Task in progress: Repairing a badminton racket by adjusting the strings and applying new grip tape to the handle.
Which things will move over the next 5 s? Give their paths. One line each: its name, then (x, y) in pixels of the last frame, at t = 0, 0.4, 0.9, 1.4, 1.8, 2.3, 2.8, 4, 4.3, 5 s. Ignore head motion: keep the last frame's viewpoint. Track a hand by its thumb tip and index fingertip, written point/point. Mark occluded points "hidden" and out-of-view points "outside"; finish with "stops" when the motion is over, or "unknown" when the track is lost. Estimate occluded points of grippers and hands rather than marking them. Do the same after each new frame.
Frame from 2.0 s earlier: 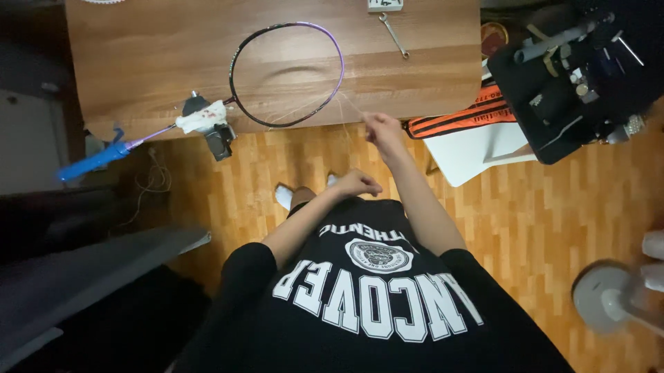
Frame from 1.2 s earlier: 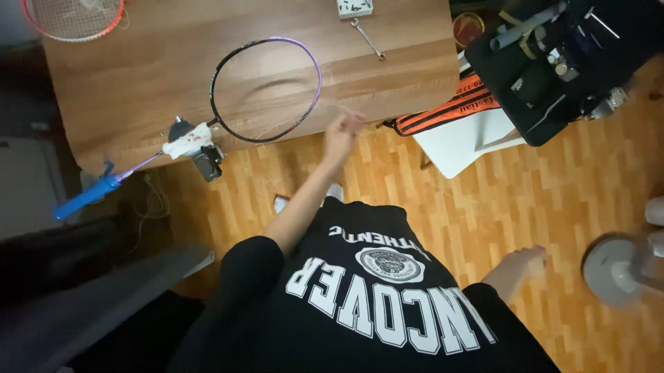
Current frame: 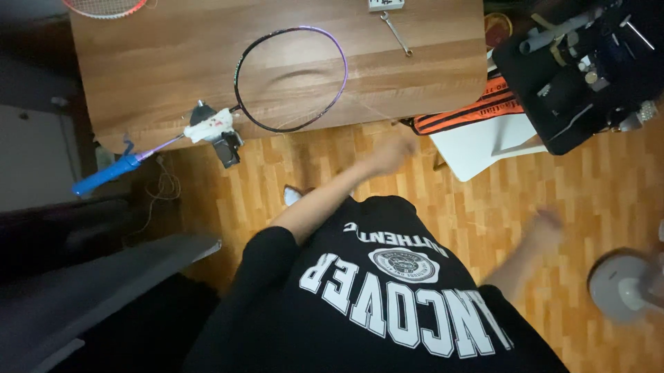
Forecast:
thin white racket string: (368, 107) (359, 104) (331, 102) (358, 108) (354, 114) (357, 102) (345, 103) (389, 100) (356, 97) (367, 102)
left hand: (405, 151)/(409, 149) (417, 212)/(427, 213) (357, 96)/(367, 95) (409, 200)/(410, 201) (402, 163)/(402, 154) (379, 124)/(388, 124) (410, 193)/(413, 191) (437, 187)/(443, 183) (365, 103)/(381, 102) (412, 150)/(414, 145)
right hand: (541, 212)/(542, 208) (403, 147)/(399, 153) (543, 197)/(542, 199) (395, 120)/(385, 125) (535, 163)/(540, 153) (514, 204)/(510, 210) (474, 128)/(475, 120) (522, 137)/(518, 139) (517, 144)/(516, 146) (401, 119)/(407, 109)

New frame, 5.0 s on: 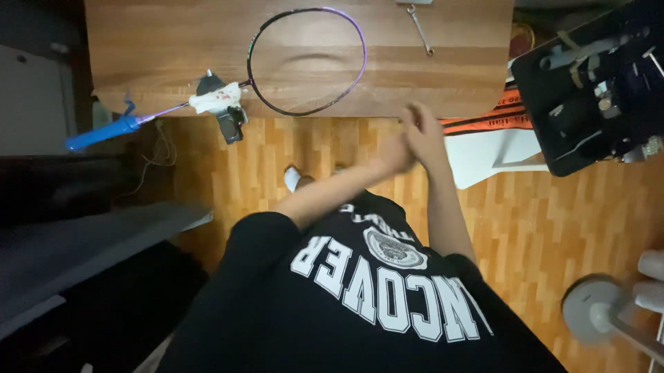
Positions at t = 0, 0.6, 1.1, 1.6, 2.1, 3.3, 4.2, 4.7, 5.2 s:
thin white racket string: (376, 95) (370, 93) (370, 102) (366, 90) (382, 102) (376, 86) (401, 97) (349, 98) (360, 106)
left hand: (414, 149)/(416, 145) (408, 128)/(410, 123) (426, 218)/(429, 220) (400, 125)/(406, 116) (428, 169)/(429, 167) (308, 126)/(295, 115) (263, 220)/(260, 217) (348, 129)/(340, 127) (376, 134)/(384, 132)
right hand: (408, 116)/(415, 107) (614, 209)/(604, 215) (429, 165)/(420, 171) (605, 178)/(608, 164) (474, 161)/(462, 166) (412, 81)/(407, 90) (508, 123)/(508, 130) (563, 273)/(562, 277) (467, 214)/(467, 218)

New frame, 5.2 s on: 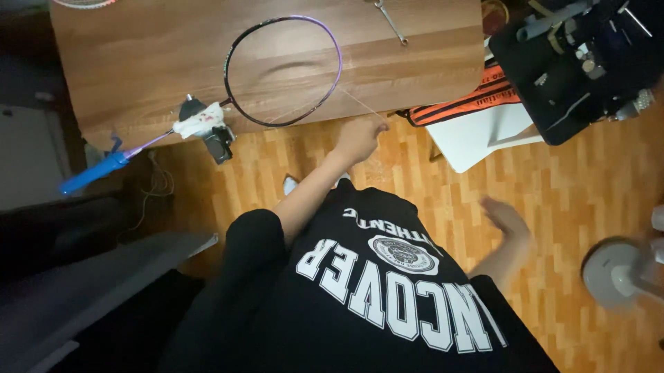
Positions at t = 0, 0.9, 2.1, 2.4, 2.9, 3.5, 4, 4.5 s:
thin white racket string: (359, 104) (362, 106) (338, 102) (339, 105) (359, 103) (353, 105) (340, 107) (332, 104)
left hand: (379, 130)/(387, 127) (402, 138)/(405, 137) (345, 164)/(346, 156) (301, 135)/(296, 126) (267, 224)/(274, 223) (272, 221)/(274, 219) (287, 139)/(279, 131) (291, 128)/(296, 134)
right hand: (481, 198)/(481, 202) (562, 82)/(558, 76) (391, 88)/(388, 94) (402, 89)/(401, 88) (413, 87)/(412, 85) (407, 80)/(411, 85) (382, 73)/(383, 74) (389, 62)/(390, 62)

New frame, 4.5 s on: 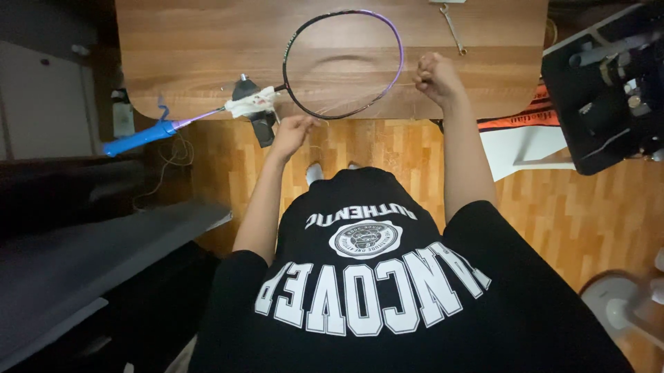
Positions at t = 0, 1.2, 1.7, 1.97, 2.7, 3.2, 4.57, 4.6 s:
thin white racket string: (358, 99) (410, 97) (390, 88) (370, 87) (363, 96) (363, 98) (334, 113) (333, 113)
left hand: (312, 117)/(315, 124) (388, 115)/(394, 122) (393, 107)/(399, 114) (355, 136)/(360, 140) (312, 104)/(318, 109) (318, 109)/(323, 111) (323, 117)/(326, 119) (322, 117)/(326, 119)
right hand: (423, 67)/(425, 67) (492, 114)/(482, 129) (403, 92)/(398, 97) (432, 67)/(420, 75) (420, 48)/(417, 64) (425, 51)/(421, 64) (338, 99)/(331, 83) (335, 102)/(331, 89)

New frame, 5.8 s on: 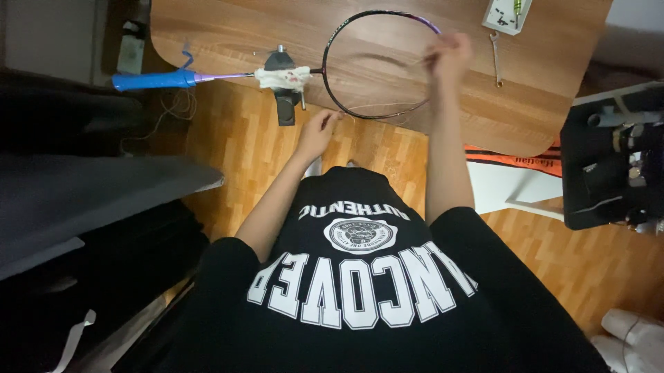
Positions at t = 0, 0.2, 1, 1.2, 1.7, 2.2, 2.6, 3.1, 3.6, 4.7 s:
thin white racket string: (382, 105) (392, 103) (387, 101) (389, 101) (401, 105) (430, 122) (455, 131) (456, 101) (473, 103) (447, 105)
slim green tool: (517, 6) (517, 6) (517, 6) (517, 6) (517, 6) (517, 6) (517, 6) (517, 6) (531, 7) outside
left hand: (336, 116)/(339, 114) (333, 116)/(336, 116) (344, 120)/(348, 122) (346, 125)/(349, 127) (419, 124)/(422, 127) (452, 196)/(459, 204) (473, 190)/(469, 195) (448, 134)/(447, 138) (494, 55)/(487, 59) (464, 28)/(475, 26)
right hand: (437, 50)/(442, 35) (543, 54)/(530, 51) (462, 101)/(456, 105) (505, 125)/(510, 120) (546, 263)/(542, 266) (531, 286)/(524, 285) (484, 183)/(483, 172) (483, 110)/(478, 109) (511, 46)/(519, 39) (523, 59)/(537, 31)

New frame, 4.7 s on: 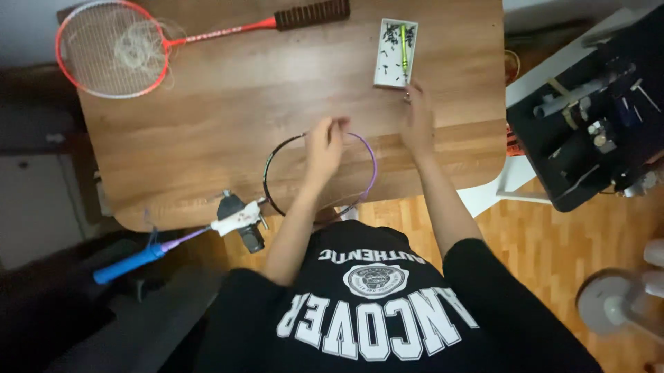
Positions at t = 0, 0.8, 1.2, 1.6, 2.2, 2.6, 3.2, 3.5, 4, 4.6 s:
thin white racket string: (348, 192) (290, 216) stops
blue grip tape: (130, 264) (130, 264) (130, 264) (102, 267) (125, 262) (133, 242) (127, 242) (108, 253) (154, 245) (121, 249)
left hand: (336, 121)/(345, 115) (204, 251)/(198, 246) (151, 249)/(155, 244) (118, 249)/(123, 244) (177, 228)/(178, 226) (181, 207)/(185, 205) (174, 230)/(178, 225) (169, 229)/(175, 224) (156, 231)/(159, 229) (162, 221)/(163, 215)
right hand: (410, 112)/(409, 88) (280, 260)/(272, 260) (185, 271)/(174, 260) (126, 257)/(133, 242) (140, 264)/(133, 262) (146, 228)/(162, 225) (233, 253)/(232, 250) (145, 232)/(155, 226) (209, 252)/(212, 252) (146, 223)/(163, 219)

